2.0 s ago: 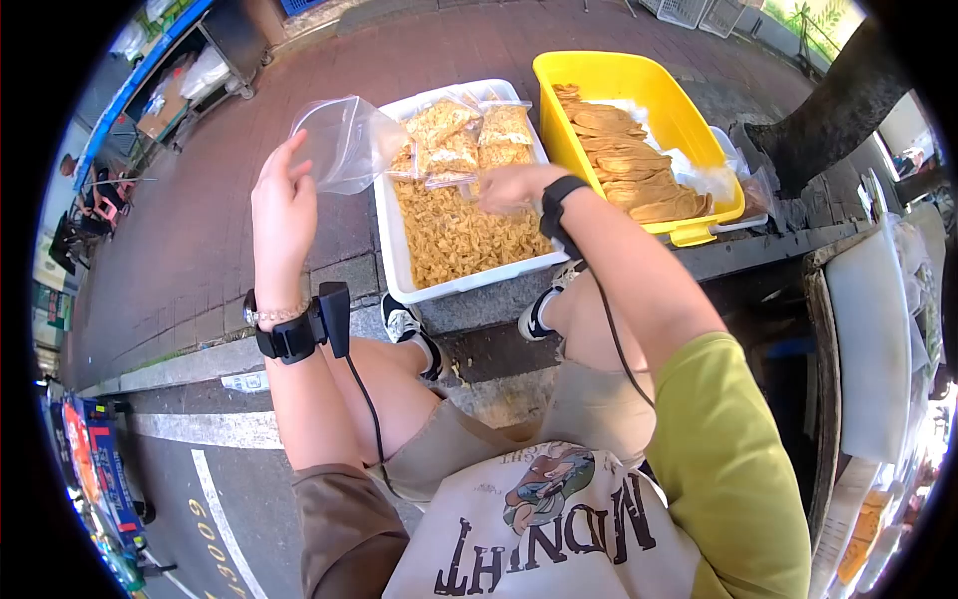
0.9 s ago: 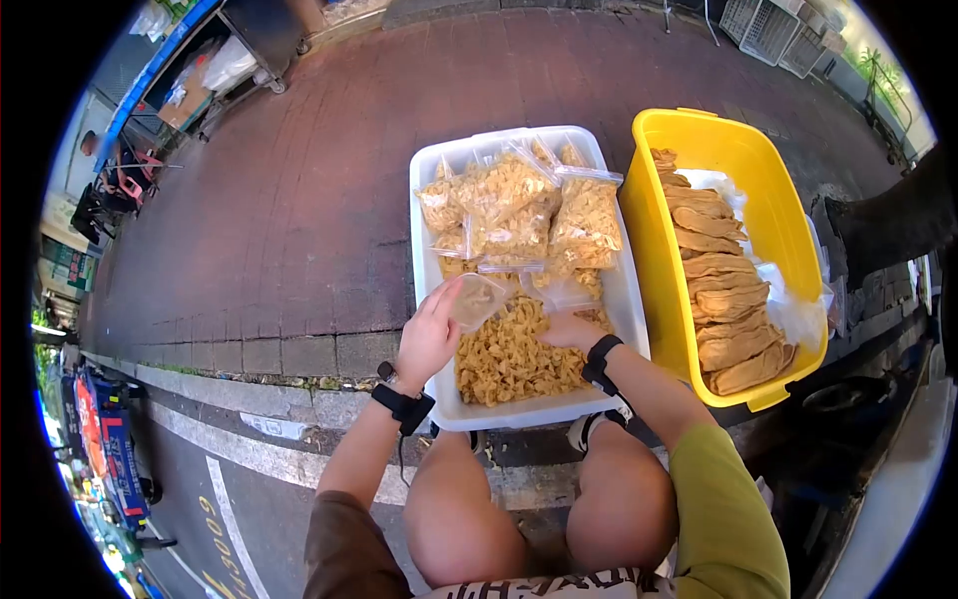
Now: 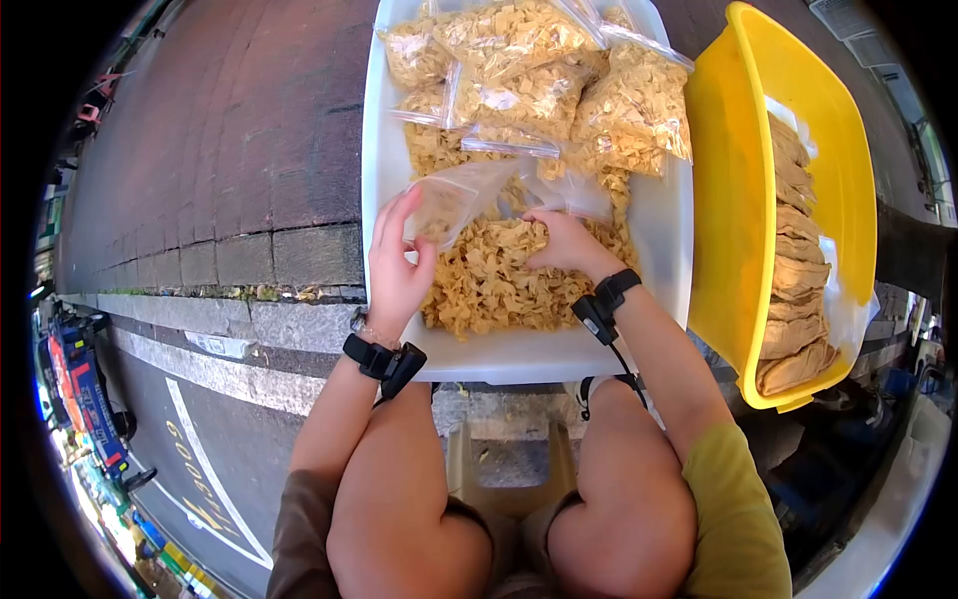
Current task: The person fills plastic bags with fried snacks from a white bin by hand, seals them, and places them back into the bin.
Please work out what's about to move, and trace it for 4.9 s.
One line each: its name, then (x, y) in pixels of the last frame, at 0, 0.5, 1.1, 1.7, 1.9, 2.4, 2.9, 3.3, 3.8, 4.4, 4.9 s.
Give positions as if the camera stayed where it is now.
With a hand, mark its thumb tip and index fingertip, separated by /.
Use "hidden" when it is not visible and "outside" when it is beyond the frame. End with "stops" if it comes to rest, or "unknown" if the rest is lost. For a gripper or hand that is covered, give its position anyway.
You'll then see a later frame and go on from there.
clear zip plastic bag: (457, 199) (479, 190) (472, 204) (486, 213) (488, 220) (497, 219) (513, 233) (527, 229) (498, 220) (462, 212) (449, 202)
handful of fried snacks: (519, 243) (558, 242) (518, 237) (497, 247) (492, 244) (494, 243) (524, 261) (528, 242) (496, 226) (463, 214) (450, 202)
left hand: (415, 236)/(415, 179) (433, 222)/(461, 162) (514, 264)/(509, 218) (489, 277)/(514, 215) (492, 263)/(502, 208) (494, 254)/(490, 213) (499, 275)/(532, 220) (501, 270)/(530, 202) (460, 259)/(477, 186) (440, 246)/(443, 178) (418, 230)/(398, 169)
right hand: (527, 261)/(525, 218) (557, 262)/(555, 200) (516, 264)/(523, 209) (518, 260)/(520, 247) (520, 266)/(513, 236) (520, 255)/(535, 193) (513, 261)/(529, 217) (536, 242)/(549, 195) (506, 293)/(478, 253) (512, 271)/(497, 227) (526, 312)/(452, 262)

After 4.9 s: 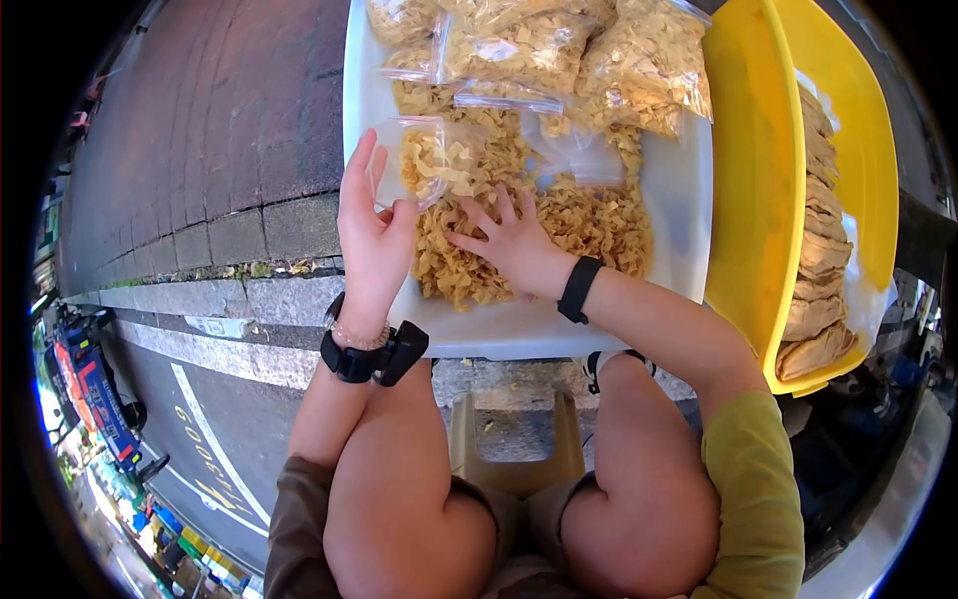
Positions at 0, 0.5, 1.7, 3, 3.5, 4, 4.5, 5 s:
clear zip plastic bag: (439, 162) (434, 162) (464, 179) (470, 183) (474, 184) (464, 175) (472, 182) (473, 178)
handful of fried snacks: hidden (504, 227) (517, 224) (475, 225) (467, 214) (486, 228) (472, 204) (465, 193)
left hand: (404, 195)/(379, 129) (413, 194)/(376, 130) (484, 239)/(502, 164) (472, 228)/(477, 165) (469, 227)/(466, 162) (461, 244)/(495, 180) (465, 222)/(467, 155) (461, 217)/(456, 153)
right hand: (530, 280)/(447, 227) (513, 236)/(472, 210) (545, 245)/(549, 172) (512, 240)/(488, 202) (499, 237)/(482, 212) (500, 270)/(501, 245) (515, 230)/(495, 197) (503, 232)/(483, 209)

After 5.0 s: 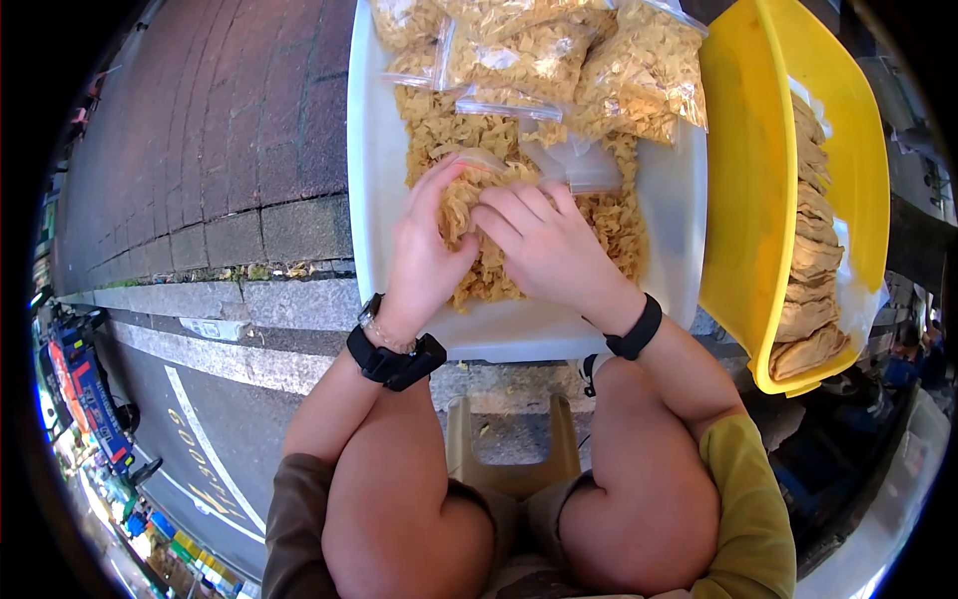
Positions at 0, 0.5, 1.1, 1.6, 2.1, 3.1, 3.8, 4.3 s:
clear zip plastic bag: (476, 183) (478, 181) (471, 181) (498, 209) (492, 215) (484, 220) (488, 253) (481, 258)
left hand: (464, 221)/(461, 158) (460, 221)/(464, 160) (465, 239)/(497, 195) (513, 254)/(487, 168) (511, 256)/(491, 184) (494, 240)/(485, 179) (493, 244)/(501, 203) (503, 242)/(501, 197)
right hand: (505, 237)/(486, 214) (504, 247)/(467, 228) (487, 244)/(470, 218) (497, 245)/(482, 230) (551, 224)/(563, 164) (486, 243)/(491, 208) (471, 268)/(465, 247) (491, 261)/(469, 214)

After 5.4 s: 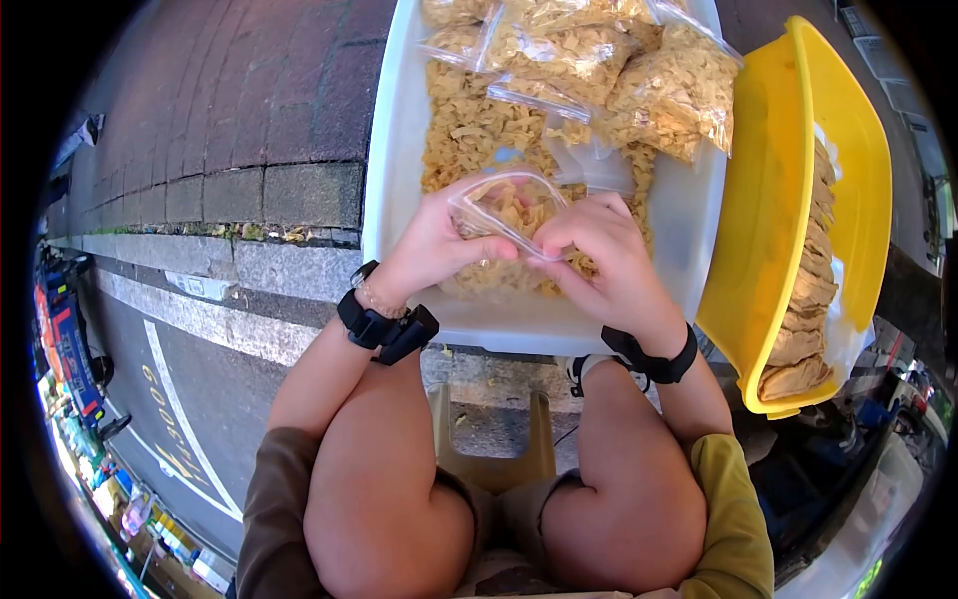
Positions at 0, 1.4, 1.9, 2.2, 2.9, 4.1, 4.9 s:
clear zip plastic bag: (501, 229) (485, 212) (514, 202) (509, 206) (506, 214) (484, 206) (488, 221)
handful of fried snacks: hidden (589, 234) (559, 232) (569, 215) (531, 212) (481, 184) (485, 197)
left hand: (519, 250)/(524, 176) (492, 190)/(484, 154) (518, 223)/(496, 147) (512, 232)/(503, 164) (515, 241)/(514, 165) (503, 221)/(491, 163) (507, 216)/(507, 177)
right hand: (542, 258)/(556, 249) (591, 266)/(584, 200) (556, 237)/(537, 203) (590, 220)/(570, 186) (542, 242)/(530, 196) (507, 212)/(508, 194) (519, 216)/(508, 205)

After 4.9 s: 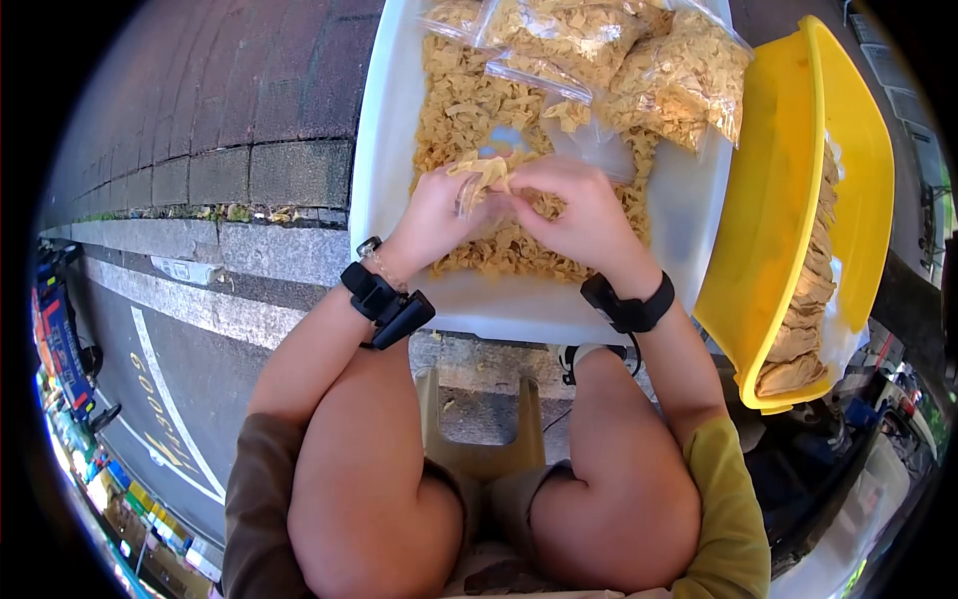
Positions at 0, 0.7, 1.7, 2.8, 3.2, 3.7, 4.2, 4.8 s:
clear zip plastic bag: (484, 202) (491, 198) (473, 203) (477, 192) (474, 202) (467, 208) (493, 204) (480, 227)
left hand: (504, 197)/(505, 156) (506, 211)/(504, 167) (494, 196)/(494, 160) (499, 198)/(498, 148) (499, 200)/(506, 149) (491, 191)/(502, 154) (504, 193)/(509, 165) (497, 215)/(511, 173)
right hand: (518, 198)/(507, 185) (535, 164)/(547, 135) (500, 211)/(480, 199) (501, 186)/(500, 172) (490, 213)/(489, 189) (483, 219)/(478, 193) (553, 183)/(559, 175) (502, 222)/(485, 194)

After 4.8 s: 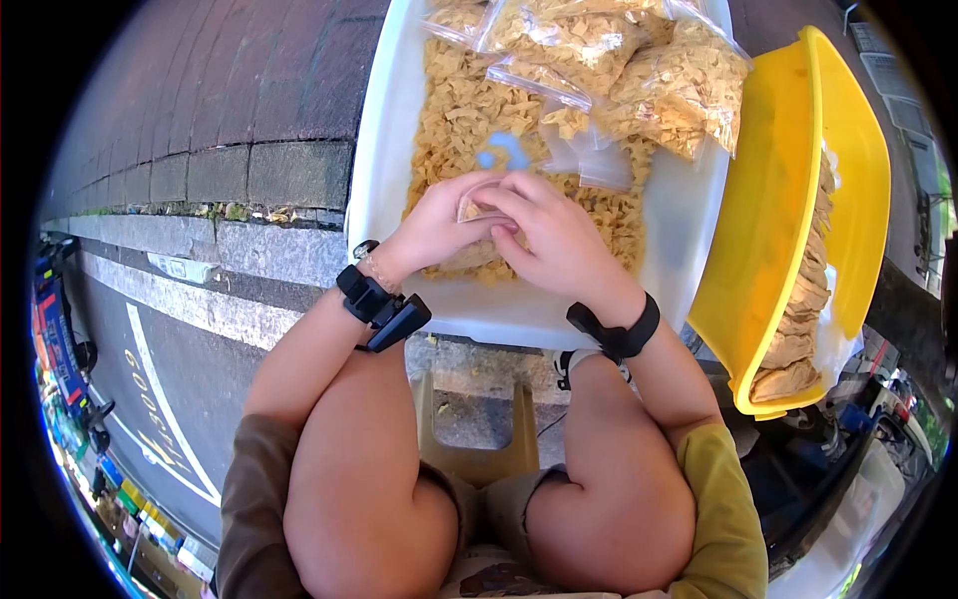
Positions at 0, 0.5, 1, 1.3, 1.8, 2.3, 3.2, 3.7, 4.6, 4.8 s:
clear zip plastic bag: (479, 232) (482, 225) (476, 253) (472, 250) (470, 255) (481, 247) (474, 254) (494, 245) (477, 261) (477, 259)
left hand: (496, 221)/(511, 178) (511, 218)/(508, 159) (513, 209)/(517, 193) (505, 204)/(517, 183) (502, 207)/(513, 192) (510, 205)/(520, 193) (502, 207)/(512, 194) (515, 203)/(528, 201) (511, 229)/(517, 218) (512, 230)/(517, 219)
right hand: (501, 228)/(485, 199) (507, 209)/(506, 200) (507, 184)/(500, 183) (498, 192)/(495, 180) (482, 211)/(471, 199) (520, 183)/(516, 161) (484, 204)/(478, 205) (553, 145)/(555, 137) (491, 213)/(494, 205) (497, 213)/(502, 203)

